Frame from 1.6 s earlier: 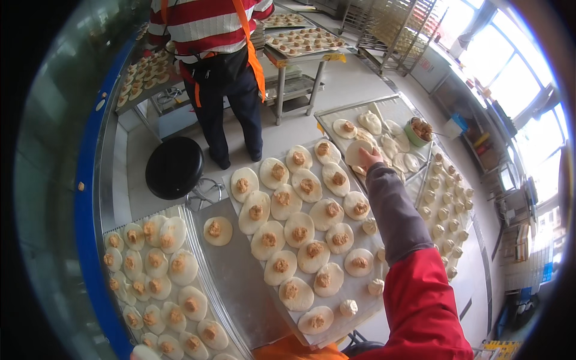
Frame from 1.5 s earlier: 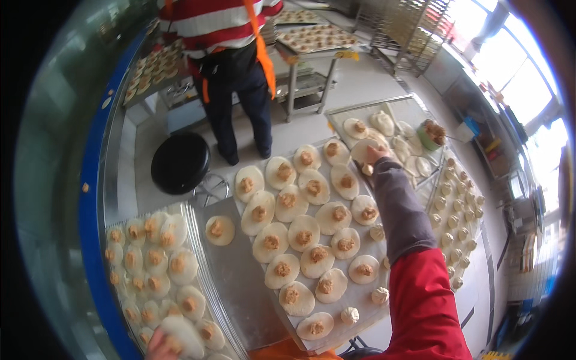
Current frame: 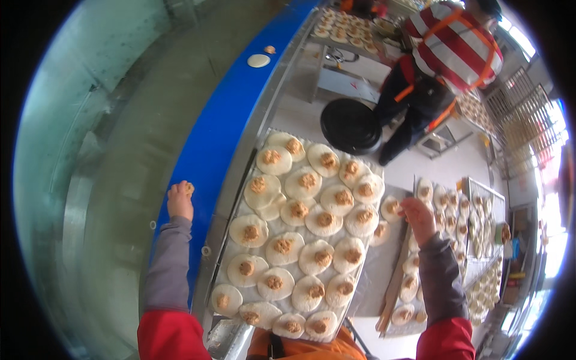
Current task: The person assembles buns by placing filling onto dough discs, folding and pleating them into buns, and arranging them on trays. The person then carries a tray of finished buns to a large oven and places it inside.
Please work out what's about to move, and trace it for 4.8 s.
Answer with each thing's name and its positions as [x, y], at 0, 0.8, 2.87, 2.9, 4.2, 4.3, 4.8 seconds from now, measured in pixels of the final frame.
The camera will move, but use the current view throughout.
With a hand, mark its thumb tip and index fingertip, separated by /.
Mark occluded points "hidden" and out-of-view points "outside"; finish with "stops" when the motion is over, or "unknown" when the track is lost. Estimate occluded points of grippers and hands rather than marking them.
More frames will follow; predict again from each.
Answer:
round dough disc: [258, 60] [258, 60] hidden hidden [380, 246] [375, 244] hidden
lump of meat filling: [189, 188] [203, 165] hidden hidden [473, 214] stops
lump of meat filling: [269, 49] [269, 49] hidden hidden [381, 241] [384, 235] hidden
left hand: [189, 195]/[186, 182] [199, 160]/[208, 154] [222, 275]/[217, 260] [224, 277]/[219, 263] [388, 243]/[388, 239] [385, 242]/[386, 236] [390, 233]/[392, 228]
right hand: [408, 213]/[404, 205] [396, 218]/[395, 207] [470, 218]/[468, 217] [469, 216]/[466, 217] [463, 233]/[463, 227] [461, 237]/[461, 231] [459, 246]/[457, 242]

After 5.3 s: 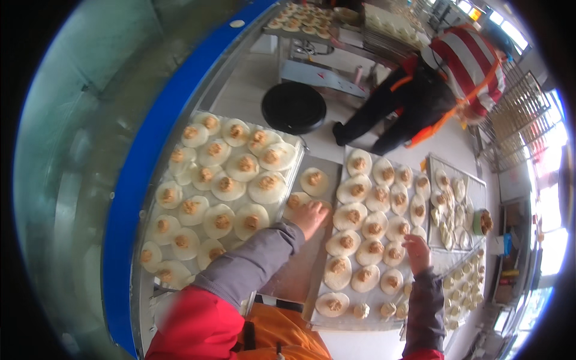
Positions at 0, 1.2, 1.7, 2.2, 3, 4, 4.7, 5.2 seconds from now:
round dough disc: [237, 23] [237, 23] [166, 84] [143, 112] [427, 282] [449, 199] hidden hidden
dough disc with filling: outside outside outside outside outside outside outside [152, 149]
left hand: [320, 221]/[323, 212] [118, 220]/[120, 213] [111, 273]/[111, 266] [105, 275]/[110, 269] [125, 227]/[129, 215] [179, 249]/[181, 236] [148, 138]/[150, 138] [158, 150]/[157, 143]
right hand: [408, 245]/[407, 238] [209, 120]/[206, 119] [194, 90]/[202, 81] [169, 114]/[174, 114] [430, 281]/[431, 275] [448, 203]/[444, 199] [380, 194]/[377, 188] [279, 186]/[277, 183]

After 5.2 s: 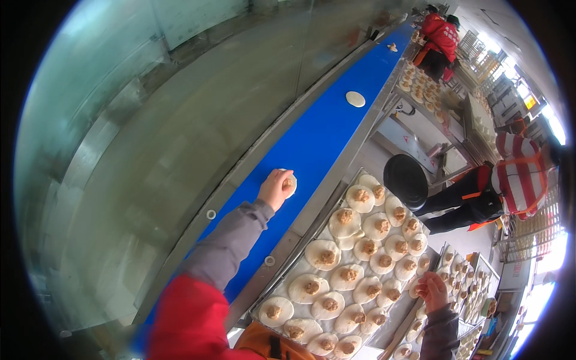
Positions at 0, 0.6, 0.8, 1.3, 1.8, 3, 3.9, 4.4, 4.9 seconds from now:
dough disc with filling: [287, 184] [236, 235] [227, 255] [400, 324] [388, 299] [397, 302] stops
round dough disc: [356, 99] [356, 99] [356, 99] [356, 99] [268, 207] [383, 331] [280, 152] [264, 199] [198, 265]
dough disc with filling: [392, 48] [392, 48] [392, 48] [392, 48] [392, 48] [392, 48] [392, 48] [282, 192] [237, 235]
left hand: [289, 186]/[291, 179] [229, 233]/[223, 223] [216, 254]/[215, 233] [391, 335]/[396, 316] [294, 232]/[291, 220] [386, 333]/[385, 322] [275, 156]/[275, 151] [263, 204]/[260, 190] [202, 268]/[198, 260]
right hand: [429, 279]/[425, 275] [430, 276]/[424, 270] [423, 299]/[418, 293] [395, 329]/[393, 314] [390, 298]/[401, 291] [376, 330]/[378, 323] [319, 151]/[322, 141] [283, 190]/[274, 180] [240, 243]/[242, 229]

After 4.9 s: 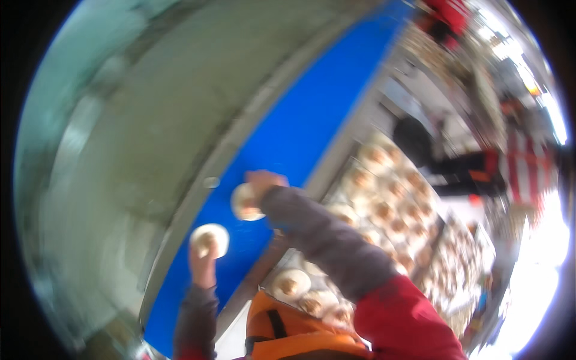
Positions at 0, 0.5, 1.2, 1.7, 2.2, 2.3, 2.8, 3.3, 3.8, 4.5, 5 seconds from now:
round dough disc: [210, 240] [172, 261] [399, 305] [397, 298] [395, 290] stops
dough disc with filling: [248, 202] [235, 258] [403, 273] [418, 278] stops
round dough disc: hidden hidden hidden hidden [499, 80] [499, 80] [499, 80] [499, 80] [499, 80] [499, 80] [356, 89]
left hand: [213, 242]/[208, 234] [178, 268]/[170, 256] [396, 309]/[396, 300] [394, 286]/[396, 279] [361, 287]/[365, 267] [328, 277]/[329, 256] [244, 240]/[245, 220] [251, 213]/[253, 201] [281, 217]/[283, 205] [315, 106]/[312, 105] [319, 90]/[307, 87]
right hand: [252, 211]/[253, 194] [216, 267]/[209, 249] [406, 279]/[407, 267] [415, 290]/[418, 281] [420, 284]/[421, 276] [419, 278]/[420, 270] [380, 265]/[380, 258] [370, 271]/[370, 266] [374, 275]/[372, 270] [373, 301]/[378, 292] [370, 327]/[371, 316]

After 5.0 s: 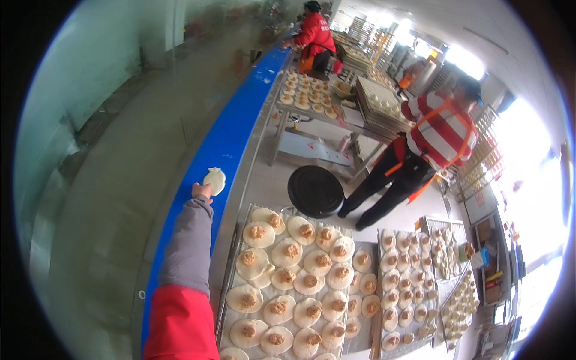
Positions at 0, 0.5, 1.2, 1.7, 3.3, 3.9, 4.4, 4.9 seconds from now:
round dough disc: [214, 182] [204, 225] outside [441, 325] [441, 272] stops
dough wrapper with filling: [392, 341] [392, 341] [392, 341] [392, 341] hidden [379, 338] [387, 343] [387, 352]
left hand: [208, 185]/[199, 185] [203, 216]/[192, 210] [356, 355]/[354, 349] [357, 347]/[358, 342] [421, 309]/[421, 302] [378, 338]/[374, 329] [392, 341]/[388, 336] [386, 351]/[380, 345]
right hand: outside/[348, 356] outside [353, 352]/[349, 345] [431, 323]/[428, 320] [420, 308]/[419, 303] [383, 332]/[383, 331] [391, 334]/[388, 332] [392, 345]/[391, 344]

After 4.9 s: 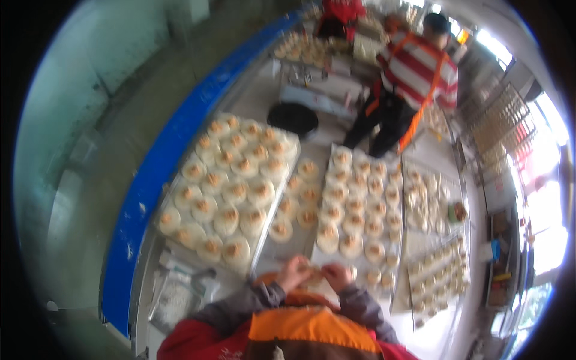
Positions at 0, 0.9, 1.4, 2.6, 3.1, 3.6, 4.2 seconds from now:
dough wrapper with filling: [313, 274] [311, 280] [307, 283] [310, 277] [308, 273] [308, 269] [297, 268]
left hand: [312, 272]/[307, 262] [312, 281]/[310, 275] [310, 281]/[312, 280] [314, 270]/[318, 270] [308, 257]/[313, 265] [305, 252]/[310, 262] [295, 252]/[300, 262]
right hand: [323, 271]/[323, 269] [315, 276]/[315, 272] [312, 278]/[312, 273] [314, 275]/[314, 268] [315, 271]/[314, 266] [311, 269]/[313, 265] [303, 266]/[304, 264]

